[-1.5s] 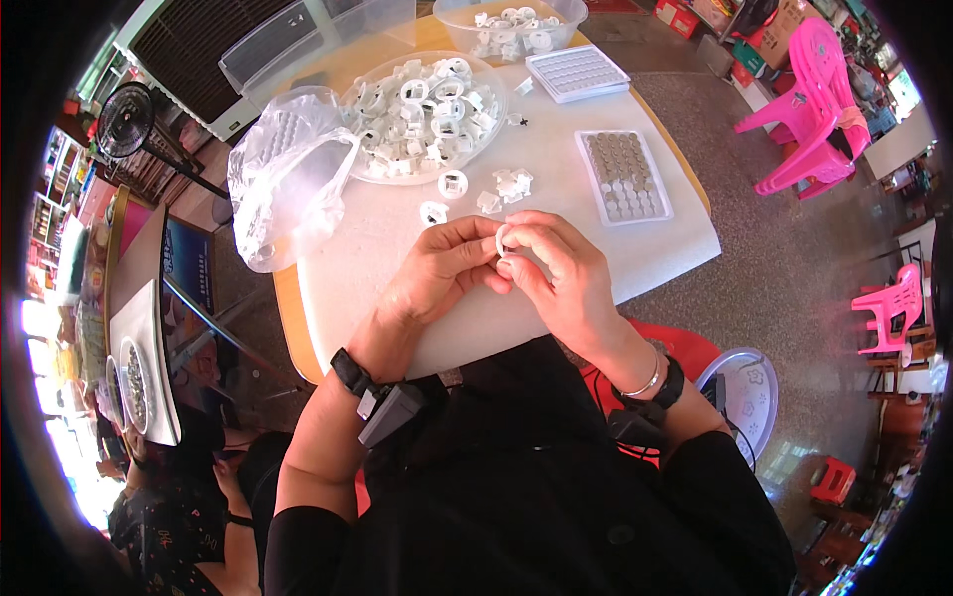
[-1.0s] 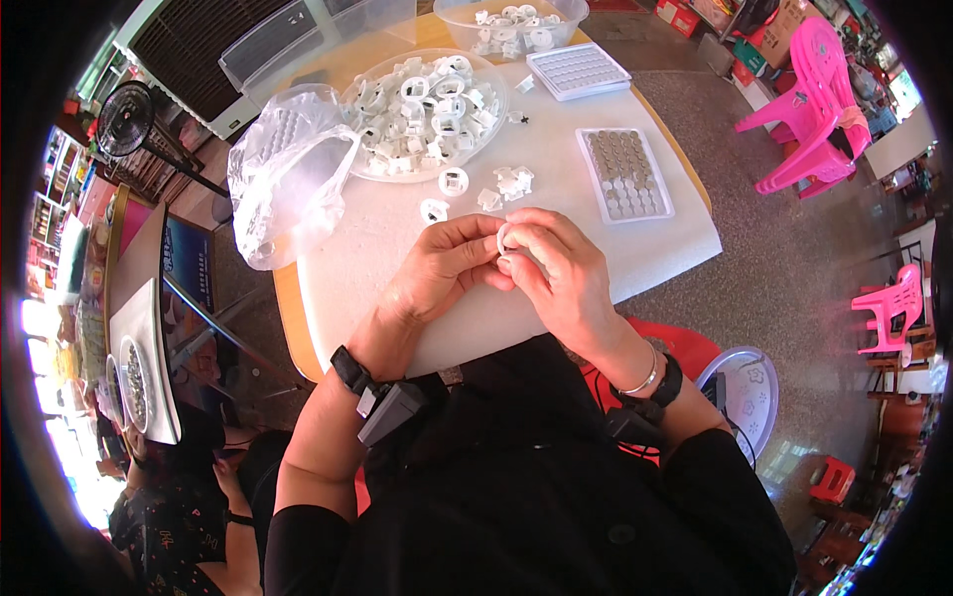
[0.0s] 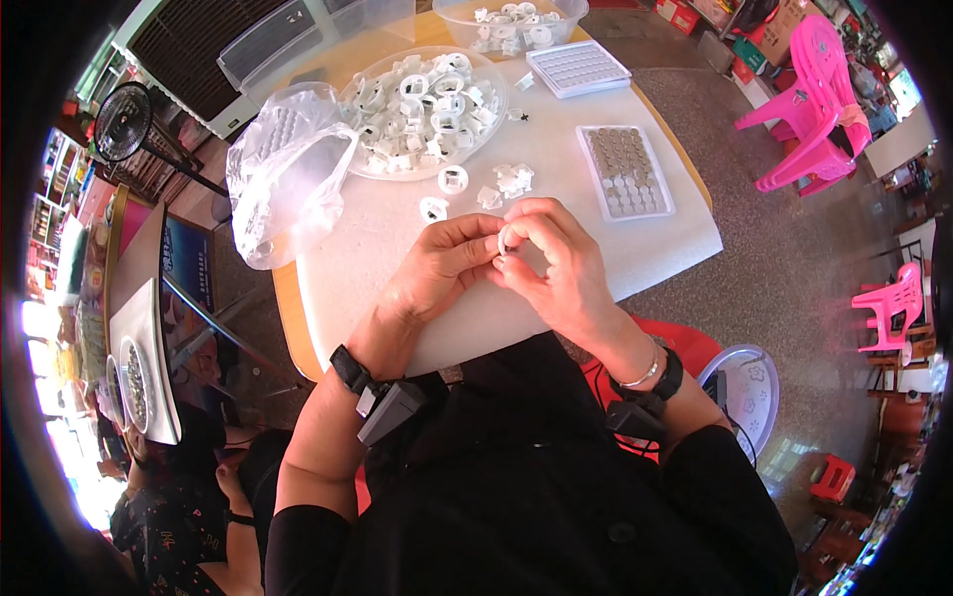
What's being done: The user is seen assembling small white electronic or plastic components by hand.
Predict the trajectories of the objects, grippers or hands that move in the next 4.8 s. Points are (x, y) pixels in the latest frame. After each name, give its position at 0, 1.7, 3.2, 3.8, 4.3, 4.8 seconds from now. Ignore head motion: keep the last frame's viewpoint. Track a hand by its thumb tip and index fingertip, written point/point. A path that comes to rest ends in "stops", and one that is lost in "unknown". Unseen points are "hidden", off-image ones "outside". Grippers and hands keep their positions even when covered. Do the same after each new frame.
white round plastic housing: (505, 240) (507, 239) (505, 229) (469, 204) (482, 208) (488, 214)
small white plastic battery cover: hidden hidden (514, 184) (505, 266) (524, 239) (522, 226)
left hand: (494, 235)/(515, 230) (498, 233)/(520, 231) (484, 226)/(507, 215) (447, 207)/(472, 192) (459, 209)/(485, 195) (467, 216)/(493, 200)
right hand: (510, 256)/(519, 242) (511, 260)/(521, 243) (530, 183)/(526, 172) (543, 233)/(538, 227) (536, 247)/(533, 239) (550, 237)/(542, 223)

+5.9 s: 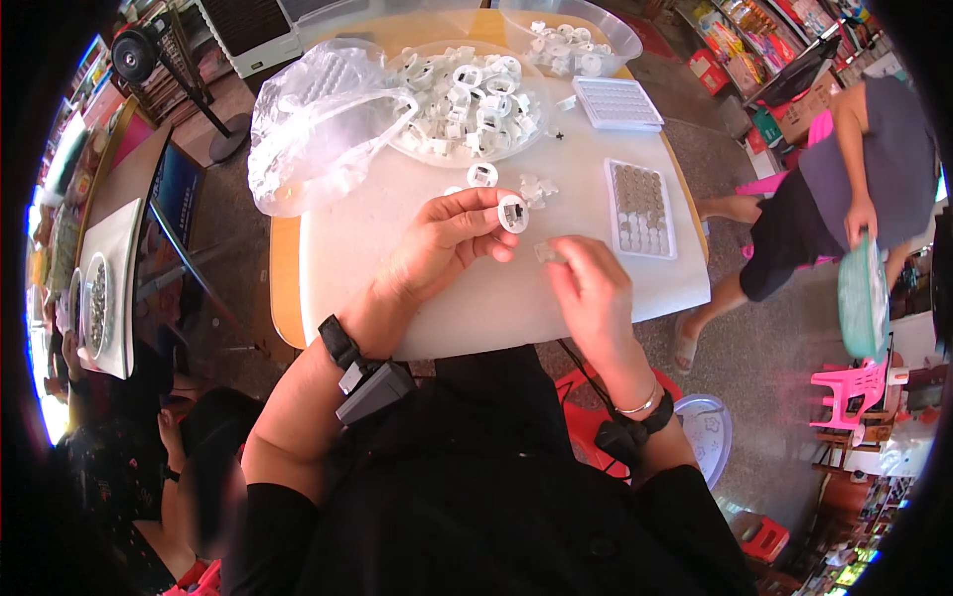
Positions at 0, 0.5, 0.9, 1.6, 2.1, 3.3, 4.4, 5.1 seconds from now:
white round plastic housing: (512, 213) (514, 219) (514, 218) (515, 219) (521, 232) (532, 234) (588, 119) hidden
small white plastic battery cover: (543, 252) (542, 252) (540, 253) (542, 258) (527, 235) (530, 235) hidden hidden
left hand: (493, 211)/(514, 201) (494, 214)/(517, 206) (492, 213)/(515, 205) (497, 216)/(517, 206) (504, 226)/(528, 216) (518, 239)/(530, 223) (515, 237)/(524, 225) (531, 263)/(540, 255)
right hand: (562, 263)/(559, 247) (558, 262)/(559, 253) (555, 263)/(556, 253) (566, 262)/(558, 252) (549, 253)/(552, 240) (541, 243)/(548, 228) (605, 121)/(604, 119) (507, 174)/(514, 184)

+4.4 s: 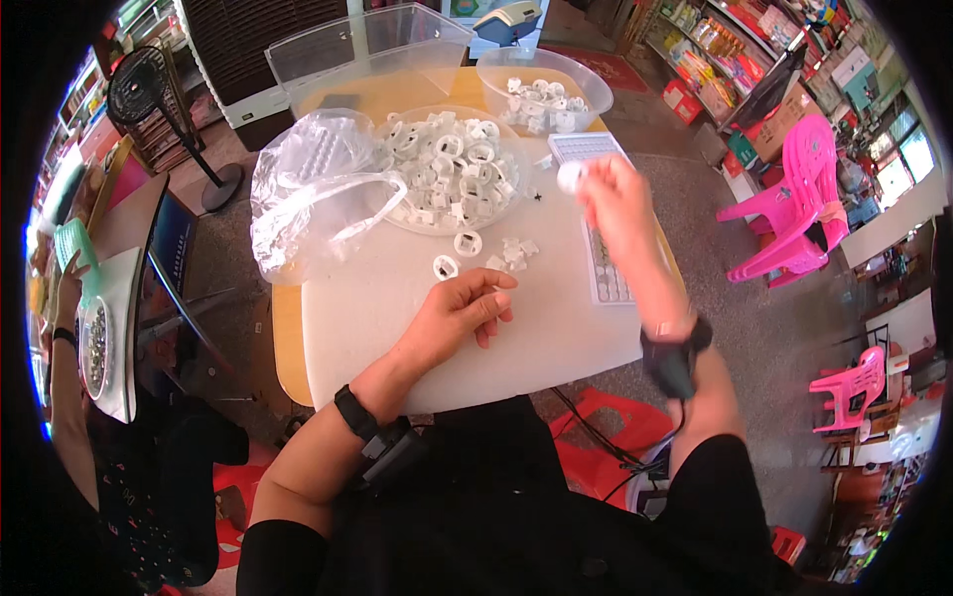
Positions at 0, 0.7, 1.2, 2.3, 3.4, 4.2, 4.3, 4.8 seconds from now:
white round plastic housing: (468, 243) (473, 239) (514, 302) stops
left hand: (506, 295)/(514, 282) (522, 317)/(531, 309) (492, 268)/(512, 281) (493, 288)/(506, 280) (490, 300)/(511, 289) (486, 299)/(507, 286) stops
right hand: (586, 179)/(585, 177) (497, 234)/(505, 242) (534, 294)/(544, 297) (617, 272)/(617, 267) (528, 317)/(527, 305) (645, 265)/(647, 263) (643, 269)/(647, 266) (632, 271)/(635, 269)

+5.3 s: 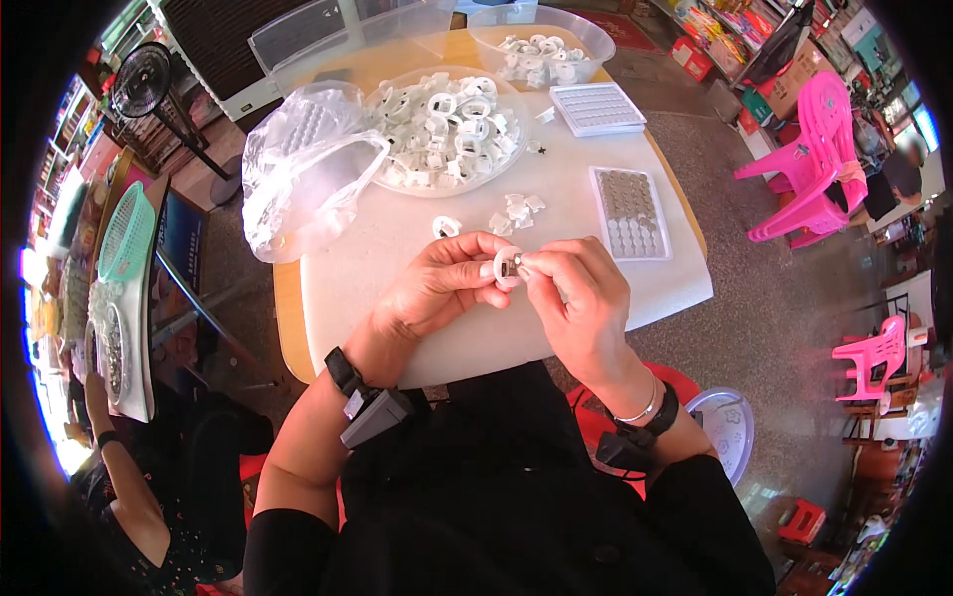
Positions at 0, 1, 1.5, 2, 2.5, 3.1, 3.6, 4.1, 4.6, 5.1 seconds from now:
left hand: (487, 263)/(511, 253) (497, 266)/(515, 254) (500, 270)/(520, 260) (500, 270)/(522, 261) (505, 270)/(523, 265) (500, 275)/(520, 268) (499, 266)/(518, 263) (493, 258)/(510, 253) (497, 262)/(513, 257) (502, 267)/(513, 262)
right hand: (539, 273)/(535, 260) (529, 271)/(530, 266) (531, 271)/(528, 262) (527, 269)/(530, 268) (527, 266)/(529, 266) (525, 274)/(529, 268) (524, 266)/(525, 260) (515, 282)/(520, 265) (523, 283)/(526, 265) (523, 276)/(524, 257)

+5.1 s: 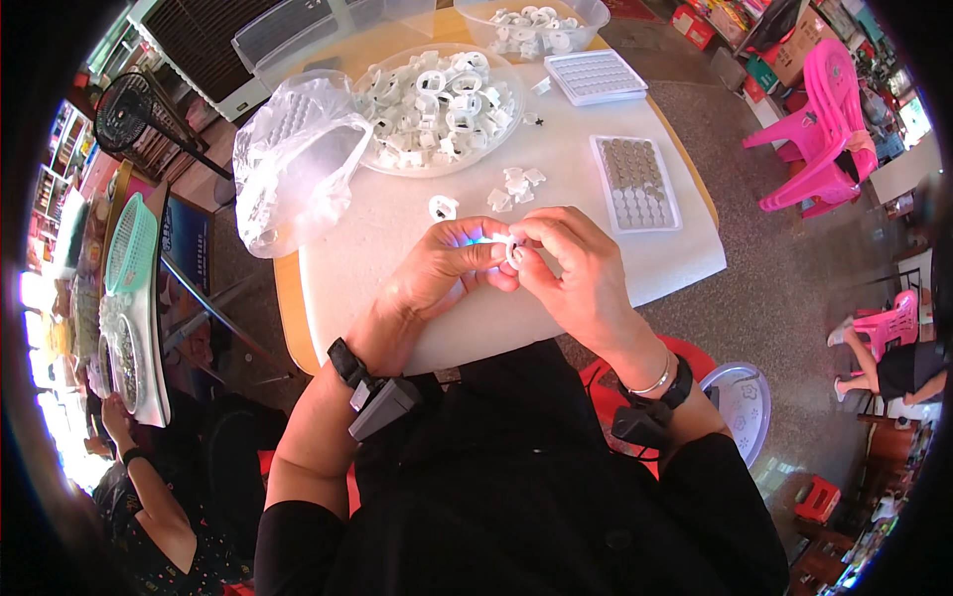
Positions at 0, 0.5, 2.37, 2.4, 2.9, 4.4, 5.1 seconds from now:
white round plastic housing: (514, 252) (512, 249) (500, 220) (501, 219) (506, 222) (513, 231) (513, 229)
small white plastic battery cover: hidden hidden (544, 170) (545, 174) (537, 217) (514, 231) (511, 214)
left hand: (502, 245)/(514, 239) (500, 243)/(518, 236) (478, 217)/(502, 210) (479, 218)/(503, 211) (484, 217)/(508, 212) (492, 228)/(522, 218) (493, 223)/(521, 219)
right hand: (524, 253)/(524, 233) (519, 266)/(528, 250) (555, 179)/(554, 168) (558, 178)/(557, 167) (552, 224)/(544, 206) (543, 239)/(531, 231) (533, 220)/(524, 194)

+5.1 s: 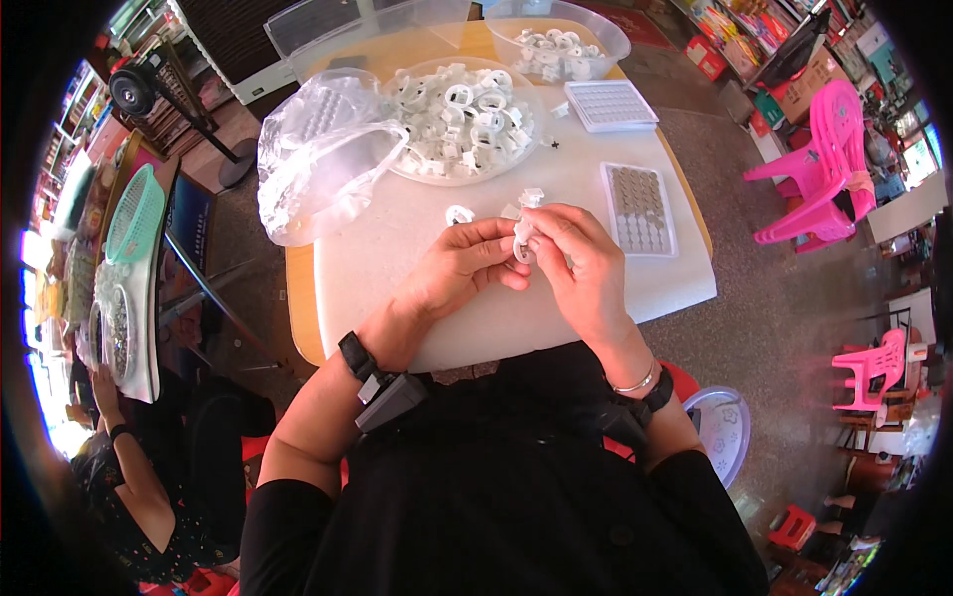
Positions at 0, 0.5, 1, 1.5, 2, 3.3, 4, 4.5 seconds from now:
white round plastic housing: (459, 216) (459, 216) (459, 216) (459, 216) (459, 216) (459, 216) (510, 236) (523, 256)
left hand: (506, 236)/(531, 235) (507, 237)/(531, 233) (505, 238)/(530, 232) (508, 234)/(525, 228) (519, 249)/(530, 233) (404, 190)/(422, 195) (485, 220)/(509, 215) (499, 240)/(525, 232)
right hand: (544, 237)/(538, 212) (556, 240)/(553, 223) (549, 260)/(544, 237) (537, 251)/(539, 230) (538, 254)/(541, 239) (497, 194)/(488, 184) (529, 228)/(524, 224) (542, 248)/(536, 240)

